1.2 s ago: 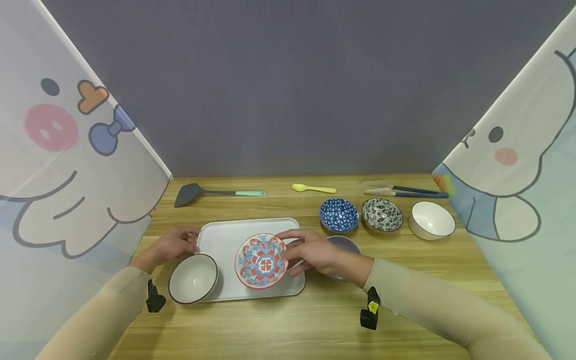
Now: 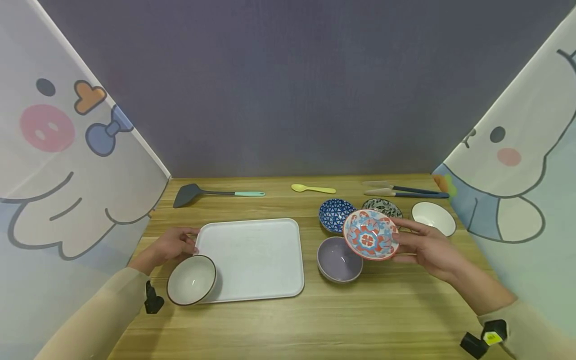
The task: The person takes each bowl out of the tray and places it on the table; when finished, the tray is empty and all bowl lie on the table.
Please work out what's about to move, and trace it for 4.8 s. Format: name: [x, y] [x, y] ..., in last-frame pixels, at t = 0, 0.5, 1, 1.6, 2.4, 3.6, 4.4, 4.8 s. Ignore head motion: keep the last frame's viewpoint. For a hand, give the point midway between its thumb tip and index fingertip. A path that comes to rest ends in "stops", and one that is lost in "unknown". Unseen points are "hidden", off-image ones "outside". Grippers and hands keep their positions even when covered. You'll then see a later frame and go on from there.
red and blue patterned bowl: [371, 235] [393, 250] [392, 260] stops
right hand: [395, 230] [421, 249] [420, 261] [418, 264] [425, 254] [302, 236] [230, 263] [210, 268]

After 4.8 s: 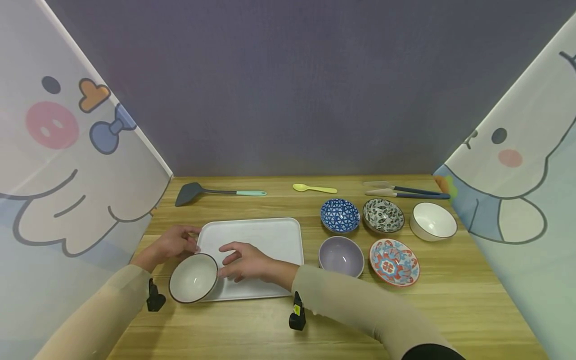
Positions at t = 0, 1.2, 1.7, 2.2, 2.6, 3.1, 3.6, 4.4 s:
cream bowl with dark rim: [193, 278] [194, 279] [197, 282] [206, 281] [218, 272] [239, 254] [281, 230] [369, 216]
right hand: [213, 267] [200, 276] [203, 279] [211, 276] [226, 267] [251, 247] [296, 224] [392, 213]

